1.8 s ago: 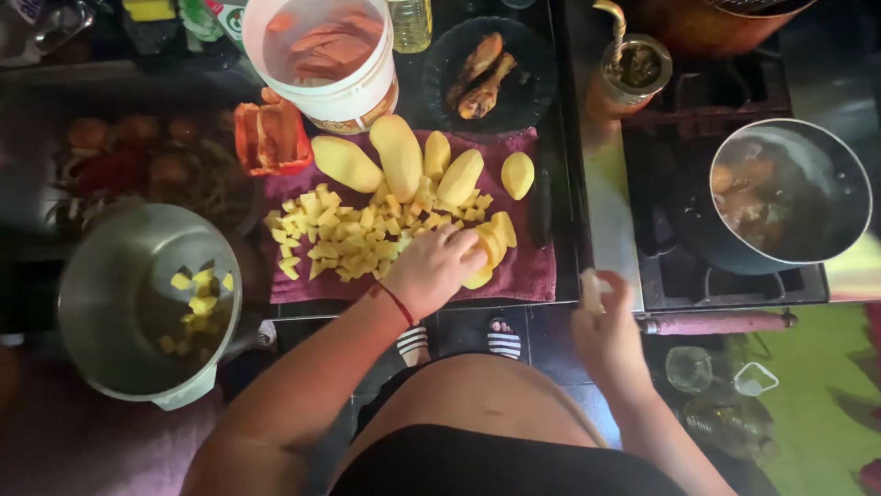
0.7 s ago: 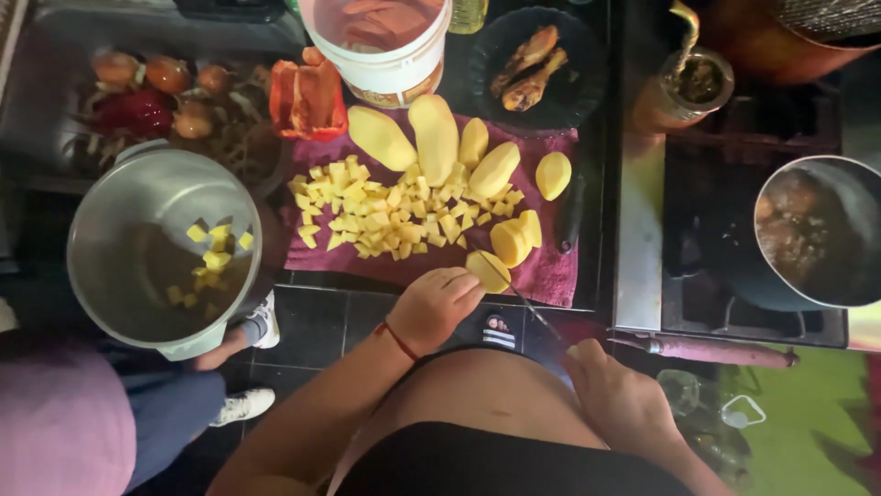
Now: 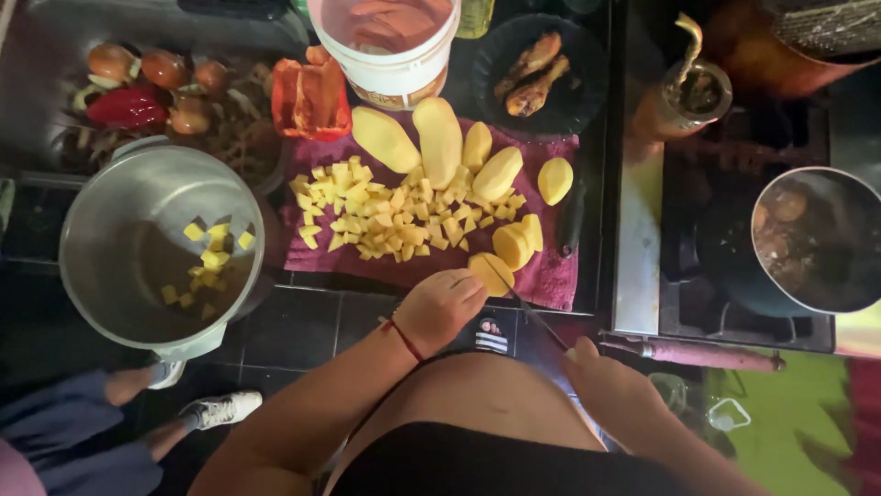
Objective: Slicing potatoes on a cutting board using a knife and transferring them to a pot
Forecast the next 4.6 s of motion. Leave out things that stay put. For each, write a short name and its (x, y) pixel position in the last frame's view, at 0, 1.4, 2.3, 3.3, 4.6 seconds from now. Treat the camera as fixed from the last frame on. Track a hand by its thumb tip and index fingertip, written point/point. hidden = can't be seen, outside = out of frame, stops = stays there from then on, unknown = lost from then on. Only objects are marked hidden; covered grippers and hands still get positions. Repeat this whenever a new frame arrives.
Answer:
large kitchen knife: (540, 320) (530, 313) (530, 324) (597, 348) (500, 289)
round potato slice: (490, 274) (490, 274) (486, 274) (490, 285) (456, 267)
left hand: (480, 288)/(478, 297) (474, 286)/(471, 303) (474, 289)/(471, 304) (477, 294)/(478, 270) (450, 291)/(452, 286)
right hand: (599, 378)/(579, 371) (568, 376)/(562, 371) (590, 382)/(555, 365) (628, 427)/(623, 421) (543, 339)/(535, 322)

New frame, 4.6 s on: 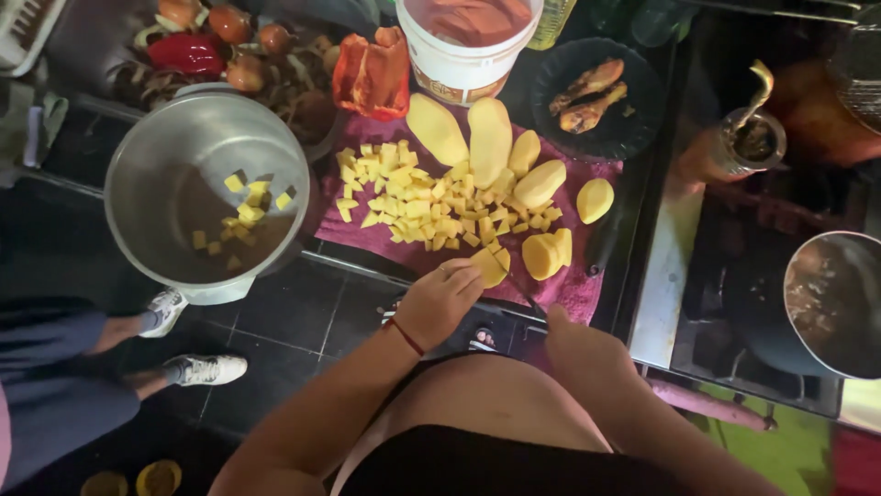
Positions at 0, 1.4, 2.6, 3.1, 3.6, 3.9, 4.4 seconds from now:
large kitchen knife: (526, 296) (516, 300) (579, 346) (603, 356) (599, 361) (579, 360) (593, 362)
handful of diced potato: hidden hidden hidden (477, 253) (416, 188) (273, 118) (230, 230)
left hand: (480, 288)/(482, 284) (472, 287)/(475, 290) (515, 285)/(517, 247) (510, 265)/(514, 256) (438, 196)/(424, 158) (299, 123)/(277, 104) (374, 188)/(339, 196)
right hand: (561, 352)/(554, 335) (549, 350)/(555, 341) (614, 382)/(632, 389) (639, 400)/(656, 406) (627, 405)/(648, 417) (612, 413)/(619, 429) (616, 421)/(630, 430)

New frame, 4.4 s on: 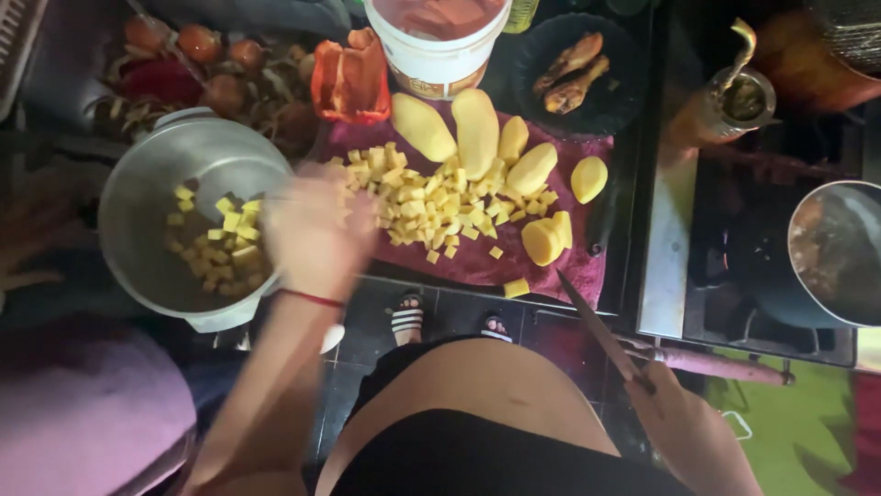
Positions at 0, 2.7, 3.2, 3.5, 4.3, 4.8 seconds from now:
large kitchen knife: (606, 338) (602, 305) (590, 308) (603, 315) (601, 318) (601, 310)
handful of diced potato: hidden (335, 140) (214, 191) hidden hidden hidden
left hand: (366, 193)/(331, 206) (372, 137)/(368, 128) (272, 178)/(237, 176) (242, 141)/(204, 146) (423, 160)/(404, 152) (413, 155)/(401, 152)
right hand: (635, 393)/(651, 400) (628, 351)/(639, 348) (615, 362)/(630, 375) (626, 366)/(639, 379) (627, 372)/(636, 379) (631, 357)/(634, 364)

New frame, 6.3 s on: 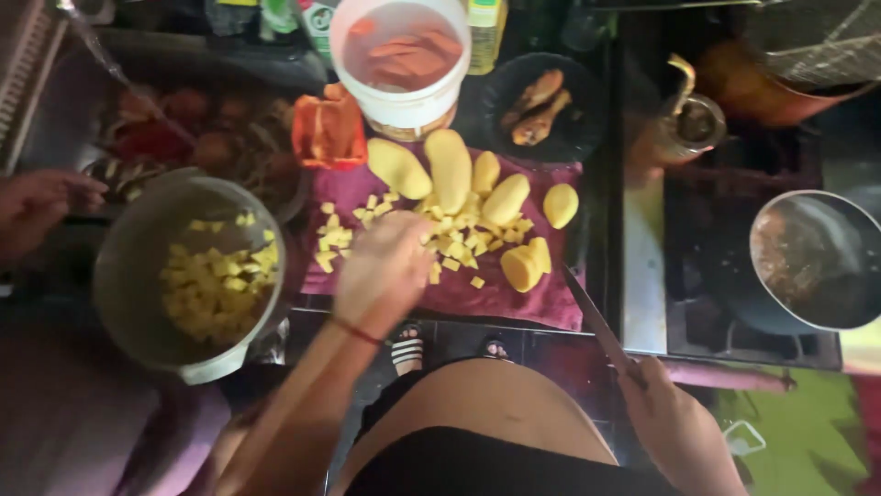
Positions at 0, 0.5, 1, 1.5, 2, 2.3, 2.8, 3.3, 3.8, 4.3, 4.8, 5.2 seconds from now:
large kitchen knife: (600, 328) (619, 352) (609, 349) (588, 334) (564, 318) (557, 316) (556, 327) hidden hidden hidden hidden hidden
thick potato slice: (520, 269) (525, 275) (524, 300) (526, 293) (522, 289) (519, 288) (520, 290) (520, 296) (522, 295) (521, 296) (519, 297) (521, 304)
left hand: (424, 252)/(429, 225) (518, 272)/(538, 261) (521, 312)/(531, 292) (533, 299)/(525, 315) (526, 302)/(526, 306) (519, 303)/(522, 307) (527, 299)/(525, 308) (530, 285)/(544, 286) (519, 275)/(553, 278) (514, 293)/(551, 288) (519, 303)/(540, 289) (515, 306)/(538, 291)
right hand: (625, 388)/(636, 382) (646, 412)/(657, 416) (642, 400)/(657, 409) (625, 378)/(623, 386) (608, 358)/(601, 357) (595, 363)/(593, 355) (607, 371)/(589, 369) (611, 369)/(598, 361) (639, 409)/(630, 405) (623, 390)/(613, 388) (595, 361)/(592, 367) (618, 393)/(608, 383)

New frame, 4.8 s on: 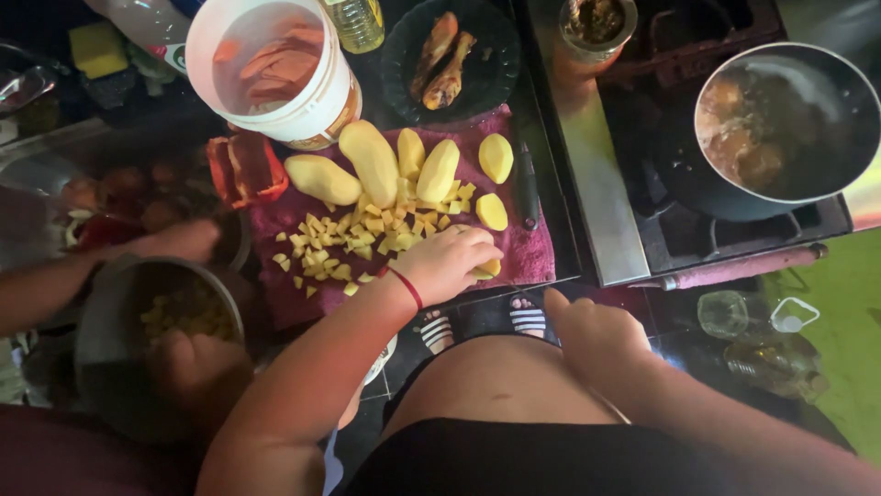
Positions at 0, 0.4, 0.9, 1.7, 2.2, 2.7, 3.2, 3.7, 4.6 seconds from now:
large kitchen knife: hidden hidden hidden (551, 282) (531, 276) (527, 277) (515, 274) (511, 281) (524, 285)
left hand: (478, 277)/(494, 257) (478, 280)/(495, 258) (477, 283)/(499, 271) (487, 282)/(471, 264) (494, 275)/(476, 276) (490, 279)/(475, 274) (487, 277)/(477, 278) (479, 281)/(475, 283) (497, 283)/(523, 257)
right hand: (569, 311)/(569, 318) (603, 335)/(593, 327) (592, 321)/(567, 308) (589, 313)/(608, 322) (570, 309)/(564, 307) (582, 308)/(567, 310) (558, 298)/(551, 300) (572, 310)/(559, 312) (552, 299)/(545, 295)

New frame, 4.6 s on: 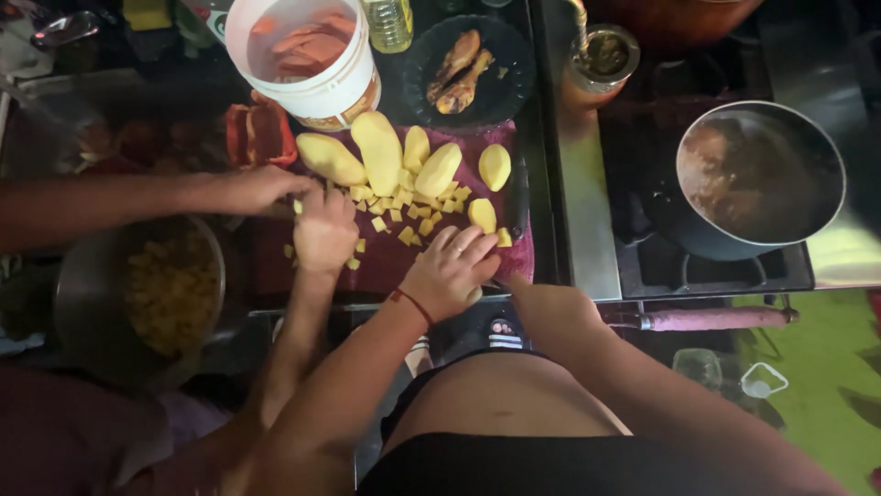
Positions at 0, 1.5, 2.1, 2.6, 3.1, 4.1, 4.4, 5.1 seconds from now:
large kitchen knife: (501, 285) (564, 264) (553, 261) (533, 268) (528, 277) (559, 302) (537, 296) (534, 289)
potato end piece: (482, 215) (482, 215) (482, 215) (482, 215) (482, 215) (488, 266) stops
left hand: (475, 275)/(503, 254) (507, 243)/(508, 245) (473, 257)/(469, 250) (501, 240)/(506, 237) (437, 218)/(435, 221) (483, 258)/(507, 250) (484, 259)/(495, 259) (476, 261)/(497, 258)
right hand: (525, 302)/(519, 298) (593, 309)/(609, 324) (584, 305)/(602, 320) (537, 300)/(557, 307) (569, 332)/(570, 326) (622, 353)/(616, 361) (590, 345)/(579, 326) (616, 374)/(613, 366)

